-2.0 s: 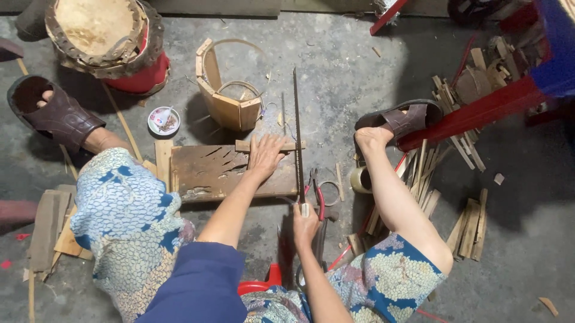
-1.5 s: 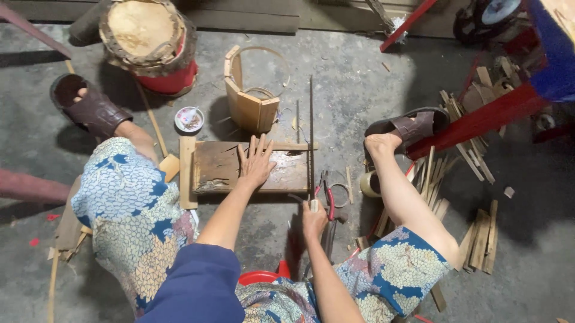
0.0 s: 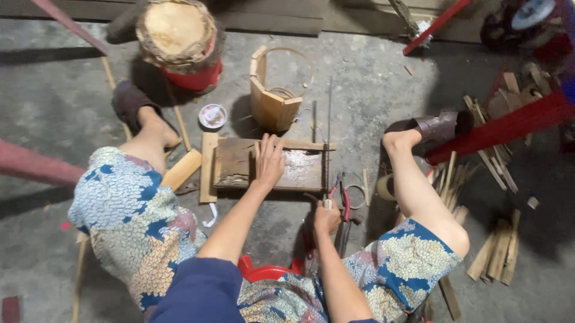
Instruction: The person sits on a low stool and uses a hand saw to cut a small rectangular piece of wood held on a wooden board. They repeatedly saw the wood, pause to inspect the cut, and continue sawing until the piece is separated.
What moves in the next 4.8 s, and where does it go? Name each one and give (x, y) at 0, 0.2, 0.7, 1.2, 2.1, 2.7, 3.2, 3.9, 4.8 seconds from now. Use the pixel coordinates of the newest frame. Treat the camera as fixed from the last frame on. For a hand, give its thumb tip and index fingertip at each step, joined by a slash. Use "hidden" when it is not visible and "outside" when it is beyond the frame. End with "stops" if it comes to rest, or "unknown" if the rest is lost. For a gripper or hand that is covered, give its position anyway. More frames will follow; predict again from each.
hand saw with long narrow blade: (327, 156) (322, 155) (325, 152) (318, 152) (318, 152) (317, 146) (317, 151) (319, 153) (318, 156)
left hand: (284, 157)/(284, 141) (302, 155)/(304, 139) (303, 152)/(305, 144) stops
right hand: (321, 201)/(328, 196) (317, 203)/(323, 199) (313, 201)/(315, 204) (309, 199)/(313, 204) (308, 202)/(323, 190) (306, 193)/(323, 180) (306, 200)/(324, 188) (306, 198)/(324, 188) (303, 206)/(321, 195)

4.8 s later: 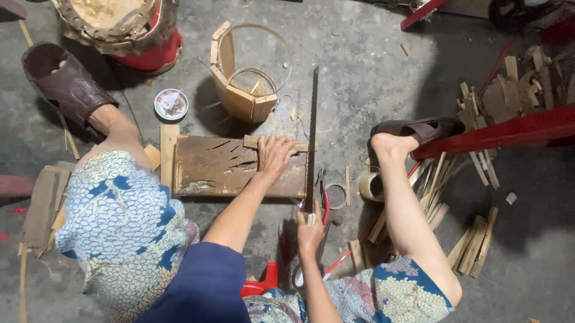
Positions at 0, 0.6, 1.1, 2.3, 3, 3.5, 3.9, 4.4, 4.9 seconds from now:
hand saw with long narrow blade: (312, 157) (309, 155) (310, 157) (312, 145) (312, 150) (312, 155) (309, 157) (320, 158) (339, 153)
small rectangular wood strip: (279, 144) (278, 143) (280, 142) (280, 143) (280, 138) (280, 142) (278, 139) (276, 140) (309, 155)
left hand: (295, 151)/(296, 143) (293, 149)/(295, 141) (294, 149)/(297, 141) (294, 148)/(297, 140) (296, 146)/(298, 138) (295, 147)/(297, 139) (292, 145)/(295, 138) (290, 145)/(292, 139) (313, 165)/(312, 152)
right hand: (296, 213)/(316, 199) (298, 211)/(316, 198) (298, 215)/(315, 201) (299, 201)/(317, 187) (299, 208)/(318, 194) (300, 210)/(319, 196) (298, 217)/(315, 202) (304, 217)/(325, 201) (330, 200)/(354, 182)

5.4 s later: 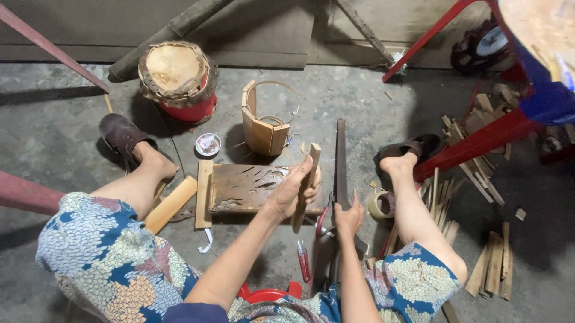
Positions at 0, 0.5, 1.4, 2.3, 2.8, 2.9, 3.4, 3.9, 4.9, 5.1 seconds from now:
hand saw with long narrow blade: (341, 175) (336, 161) (336, 161) (336, 161) (336, 161) (336, 161) (336, 161) (336, 161) (333, 177) (337, 179)
small rectangular wood strip: (306, 187) (336, 190) (325, 161) (336, 165) (332, 166) (332, 167) (311, 169) (281, 173) stops
left hand: (310, 153)/(316, 185) (344, 175)/(348, 196) (355, 163)/(336, 158) (344, 161)/(336, 180) (340, 155)/(338, 177) (339, 157)/(338, 176) (344, 171)/(329, 169) (300, 178)/(301, 169) stops
right hand: (336, 205)/(355, 194) (381, 188)/(383, 172) (370, 164)/(354, 160) (367, 163)/(349, 161) (359, 171)/(343, 163) (358, 171)/(341, 162) (356, 161)/(343, 161) (345, 187)/(347, 184) (329, 219)/(344, 210) (330, 210)/(339, 214)

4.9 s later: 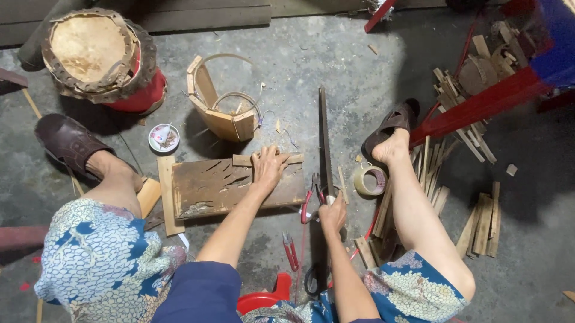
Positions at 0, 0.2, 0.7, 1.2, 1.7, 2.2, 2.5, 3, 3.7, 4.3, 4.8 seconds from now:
hand saw with long narrow blade: (326, 158) (331, 160) (299, 151) (286, 156) (285, 153) (287, 159) (285, 161) (280, 156) (285, 156) stops
right hand: (326, 203)/(340, 191) (326, 193)/(336, 195) (307, 207)/(311, 201) (299, 207)/(303, 203) (298, 204)/(303, 200) (297, 211)/(301, 206) stops

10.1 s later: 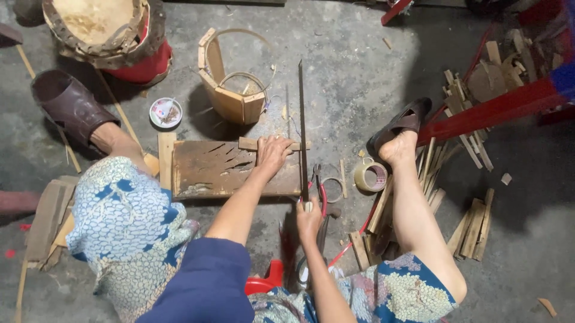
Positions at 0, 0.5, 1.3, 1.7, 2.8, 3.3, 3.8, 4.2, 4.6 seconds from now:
hand saw with long narrow blade: (304, 148) (303, 161) (303, 160) (331, 153) stops
small rectangular wood strip: (275, 144) (273, 144) (273, 144) (272, 143) (294, 177) (296, 160) (274, 156) (272, 154) (256, 156)
left hand: (290, 151)/(292, 144) (290, 150)/(292, 144) (290, 149)/(291, 143) (289, 148)/(290, 140) (299, 147)/(310, 173) (308, 156)/(307, 167) (313, 161)/(300, 152) (303, 148)/(291, 144) (287, 154)/(287, 143)
right hand: (298, 204)/(305, 199) (299, 216)/(306, 211) (302, 217)/(307, 212) (310, 210)/(315, 206) (320, 200)/(332, 194) (316, 200)/(335, 193) (316, 201)/(337, 191) (317, 201)/(339, 190) (322, 200)/(336, 192)

